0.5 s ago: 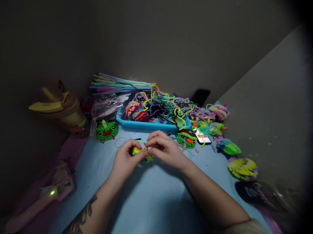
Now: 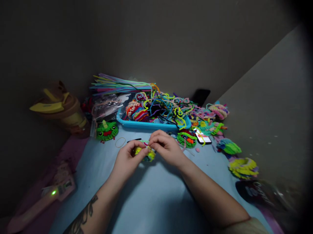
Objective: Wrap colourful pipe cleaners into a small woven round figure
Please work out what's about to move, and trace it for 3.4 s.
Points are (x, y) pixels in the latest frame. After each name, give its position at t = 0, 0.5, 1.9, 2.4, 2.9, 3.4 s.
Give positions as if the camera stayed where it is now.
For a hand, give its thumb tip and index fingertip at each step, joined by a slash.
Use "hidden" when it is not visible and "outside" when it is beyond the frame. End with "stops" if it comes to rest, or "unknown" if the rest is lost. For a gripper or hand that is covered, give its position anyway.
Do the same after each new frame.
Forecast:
yellow-green woven pipe cleaner figure: (145, 153) (141, 152) (141, 152) (142, 151) (141, 145) (141, 145)
left hand: (149, 149)/(144, 149) (145, 147)/(142, 150) (146, 146)/(142, 148) (144, 147)/(141, 148) stops

